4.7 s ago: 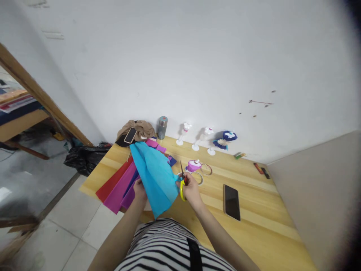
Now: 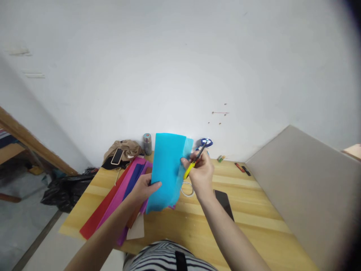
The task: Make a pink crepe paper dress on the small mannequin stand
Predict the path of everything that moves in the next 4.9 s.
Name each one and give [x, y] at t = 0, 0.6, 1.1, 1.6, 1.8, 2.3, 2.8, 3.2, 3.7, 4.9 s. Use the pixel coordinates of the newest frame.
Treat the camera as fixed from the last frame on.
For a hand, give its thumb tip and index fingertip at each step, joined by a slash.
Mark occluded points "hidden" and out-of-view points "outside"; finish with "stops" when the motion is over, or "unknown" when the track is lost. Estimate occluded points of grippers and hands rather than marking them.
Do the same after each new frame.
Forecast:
turquoise crepe paper sheet: [168, 170] [164, 174] [165, 177] [164, 177] [166, 178] [168, 187] [157, 169] [160, 158] [150, 184] [159, 180]
scissors with yellow and red handles: [194, 161] [189, 162] [190, 161] [187, 165] [201, 159] [195, 163] [201, 163] [192, 152] [182, 158] [196, 159]
left hand: [164, 182]/[161, 184] [161, 169]/[155, 177] [165, 172]/[156, 179] [166, 172]/[163, 181] [157, 170]/[160, 175] [167, 170]/[172, 174] [156, 154]/[150, 160] [150, 164]/[156, 152] [158, 175]/[151, 147] [159, 162]/[153, 165]
right hand: [181, 158]/[192, 160] [178, 159]/[186, 160] [179, 158]/[186, 158] [177, 161]/[180, 156] [183, 161]/[190, 153] [178, 166]/[192, 162] [187, 163]/[190, 158] [174, 151]/[184, 152] [166, 165]/[175, 159] [179, 160]/[188, 158]

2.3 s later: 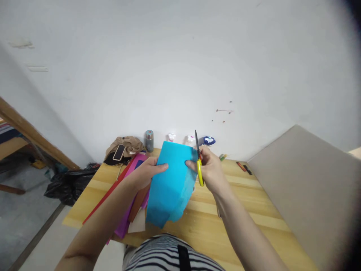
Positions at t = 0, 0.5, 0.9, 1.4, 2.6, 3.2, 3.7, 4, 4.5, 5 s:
turquoise crepe paper sheet: [171, 182] [161, 165] [164, 154] [153, 180] [162, 176] [166, 170] [169, 167] [169, 171] [164, 180] [161, 171]
scissors with yellow and red handles: [199, 160] [205, 160] [197, 148] [186, 154] [200, 156] [192, 148] [192, 150] [192, 152] [193, 154] [208, 148]
left hand: [172, 166]/[175, 170] [160, 150]/[154, 156] [153, 160]/[159, 148] [161, 171]/[154, 144] [162, 159]/[156, 161] [167, 170]/[166, 176] [171, 178]/[169, 184] [171, 172]/[173, 176] [173, 167]/[169, 143] [171, 156]/[168, 155]
right hand: [182, 162]/[196, 159] [192, 159]/[195, 154] [179, 147]/[188, 149] [170, 161]/[179, 155] [183, 157]/[192, 155] [175, 154]/[183, 149] [178, 157]/[181, 148] [179, 159]/[181, 151] [175, 163]/[182, 154] [192, 146]/[195, 139]

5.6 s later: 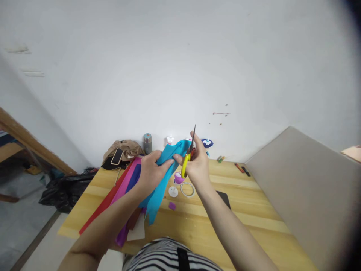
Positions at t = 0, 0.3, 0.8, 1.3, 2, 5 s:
scissors with yellow and red handles: [190, 152] [192, 152] [193, 152] [192, 154] [191, 151] [184, 206]
left hand: [170, 159]/[161, 166] [171, 158]/[163, 162] [174, 158]/[170, 153] [174, 162]/[173, 160] unknown
right hand: [173, 153]/[188, 132] [172, 153]/[187, 130] [177, 153]/[184, 136] [175, 154]/[183, 143] [175, 151]/[181, 144] [175, 206]/[177, 203]

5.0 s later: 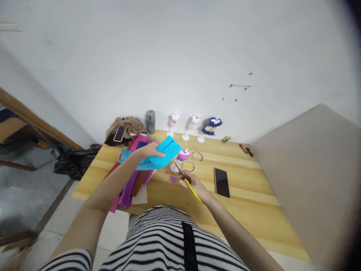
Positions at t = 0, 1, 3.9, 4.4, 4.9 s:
turquoise crepe paper sheet: [160, 155] [160, 157] hidden [170, 147] [172, 141]
scissors with yellow and red handles: [186, 180] [191, 174] [195, 161] [183, 150] [191, 149]
right hand: [176, 180]/[179, 177] [181, 172]/[185, 168] [184, 159]/[187, 151] [169, 149]/[177, 139] unknown

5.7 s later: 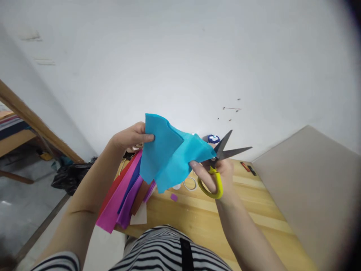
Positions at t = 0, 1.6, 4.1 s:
turquoise crepe paper sheet: [171, 154] [175, 166] [167, 174]
scissors with yellow and red handles: [215, 162] [201, 153] [179, 154]
left hand: [155, 138]/[152, 145] [178, 153]/[177, 160] [175, 145]/[176, 144]
right hand: [189, 161]/[195, 162] [180, 153]/[186, 138] [167, 157]/[173, 139]

